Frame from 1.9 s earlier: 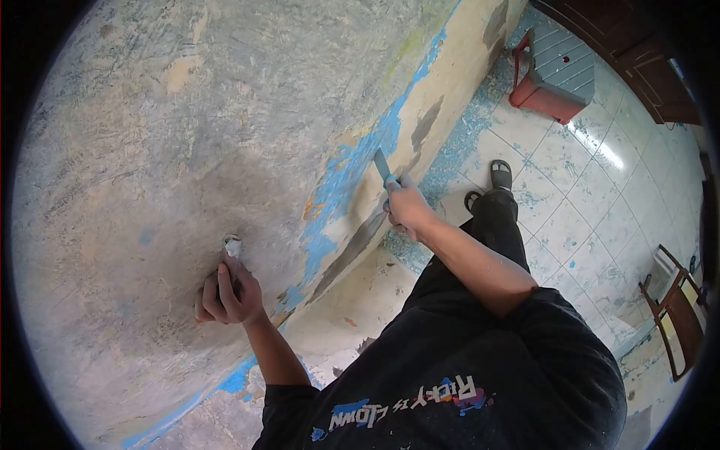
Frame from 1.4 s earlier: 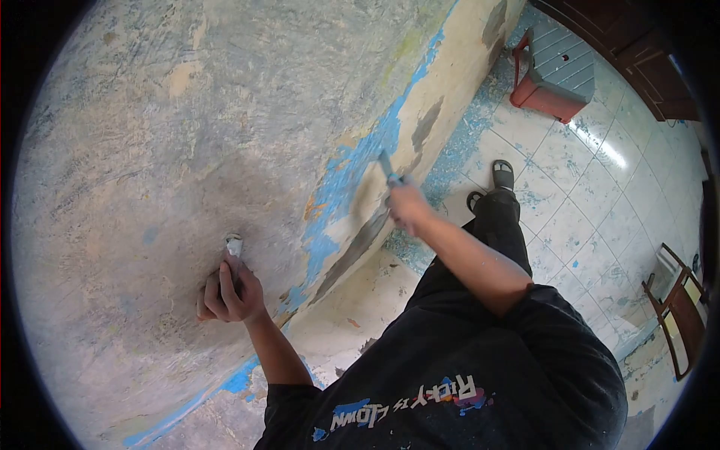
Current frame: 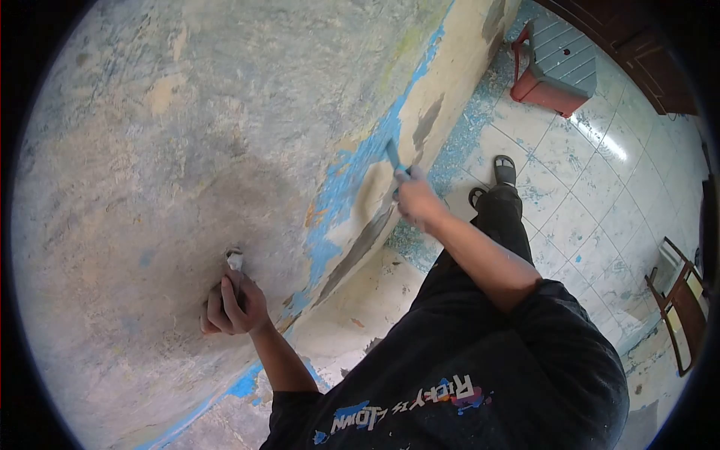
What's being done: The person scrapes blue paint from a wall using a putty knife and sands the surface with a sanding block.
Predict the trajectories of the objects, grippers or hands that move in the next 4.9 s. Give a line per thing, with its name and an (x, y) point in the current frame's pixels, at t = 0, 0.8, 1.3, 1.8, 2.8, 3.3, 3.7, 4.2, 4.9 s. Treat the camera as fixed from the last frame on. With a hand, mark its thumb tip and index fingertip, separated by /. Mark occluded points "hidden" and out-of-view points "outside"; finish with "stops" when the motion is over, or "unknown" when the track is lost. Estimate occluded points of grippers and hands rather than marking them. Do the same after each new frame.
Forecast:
blue putty knife: (397, 164) (397, 176) (396, 175) (393, 176) (397, 175) (393, 183) (393, 181) (393, 186) (425, 181)
right hand: (398, 171)/(400, 178) (400, 182)/(398, 187) (399, 181)/(397, 188) (396, 183)/(395, 191) (398, 178)/(397, 183) (396, 182)/(395, 190) (394, 180)/(394, 187) (395, 184)/(395, 190) (426, 176)/(429, 185)

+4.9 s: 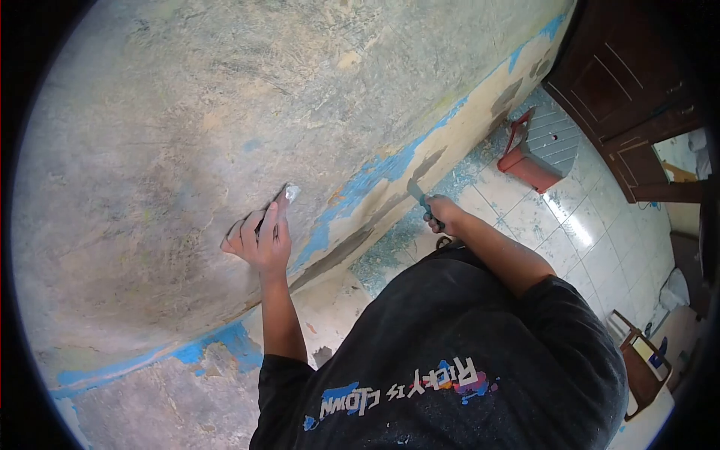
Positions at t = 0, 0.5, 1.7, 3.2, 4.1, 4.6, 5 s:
blue putty knife: (423, 200) (412, 198) (388, 196) stops
paint-smeared metal scraper with wooden handle: (274, 210) (275, 226) (256, 234) (265, 231) (268, 228) stops
left hand: (272, 213)/(276, 207) (279, 226)/(273, 222) (258, 235)/(251, 231) (267, 233)/(263, 228) (271, 231)/(266, 226) stops
right hand: (425, 196)/(424, 204) (414, 196)/(414, 200) (391, 198)/(388, 202) (385, 199)/(385, 204) (377, 202)/(379, 205) (381, 205)/(385, 208) (381, 203)/(385, 207)

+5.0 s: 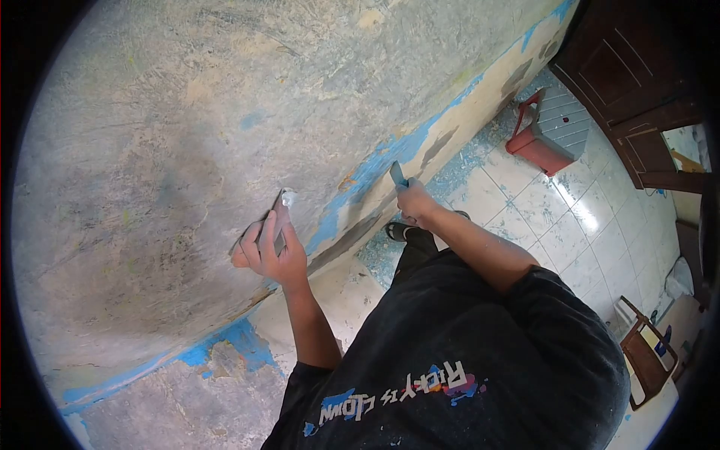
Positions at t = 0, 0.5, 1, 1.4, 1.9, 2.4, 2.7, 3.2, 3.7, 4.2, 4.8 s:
right hand: (396, 187)/(399, 192) (401, 190)/(404, 195) (405, 189)/(402, 190) (405, 185)/(404, 184) (405, 186)/(405, 183) (403, 180)/(402, 183) stops

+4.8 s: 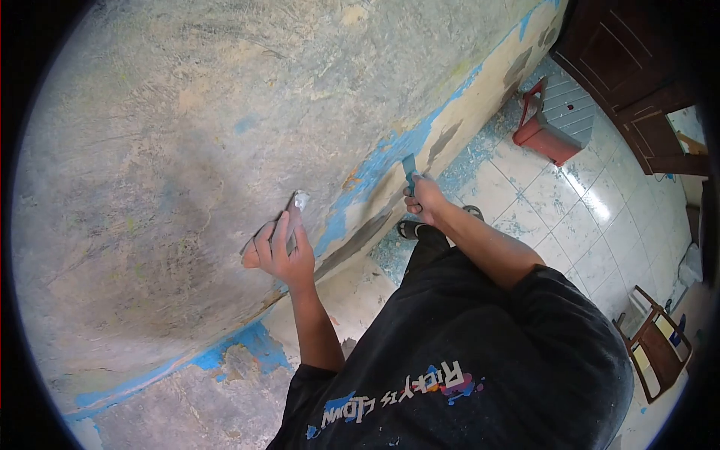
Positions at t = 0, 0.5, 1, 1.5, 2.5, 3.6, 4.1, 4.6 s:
paint-smeared metal scraper with wooden handle: (289, 220) (290, 221) (291, 222) (292, 220) (293, 220) (277, 261) stops
left hand: (292, 225)/(285, 217) (293, 223)/(288, 213) (295, 228)/(290, 217) (295, 224)/(292, 214) (295, 227)/(290, 215) (277, 260)/(274, 260) stops

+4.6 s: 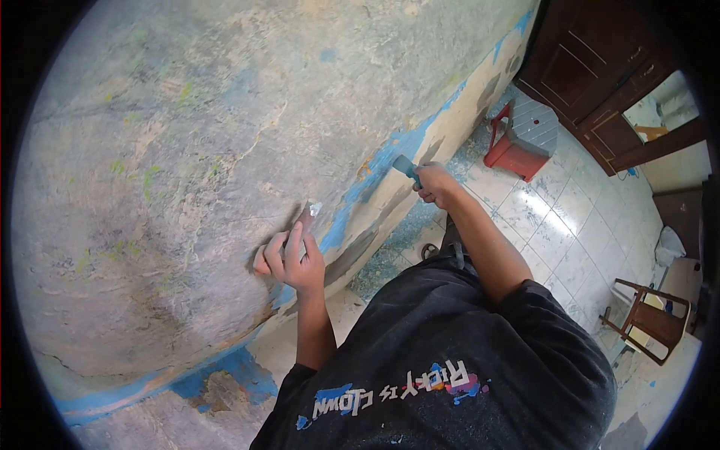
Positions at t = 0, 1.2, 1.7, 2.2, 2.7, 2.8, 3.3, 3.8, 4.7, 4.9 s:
paint-smeared metal scraper with wooden handle: (303, 228) (309, 219) stops
left hand: (297, 232)/(301, 225) (305, 222)/(310, 216) (306, 222)/(309, 214) stops

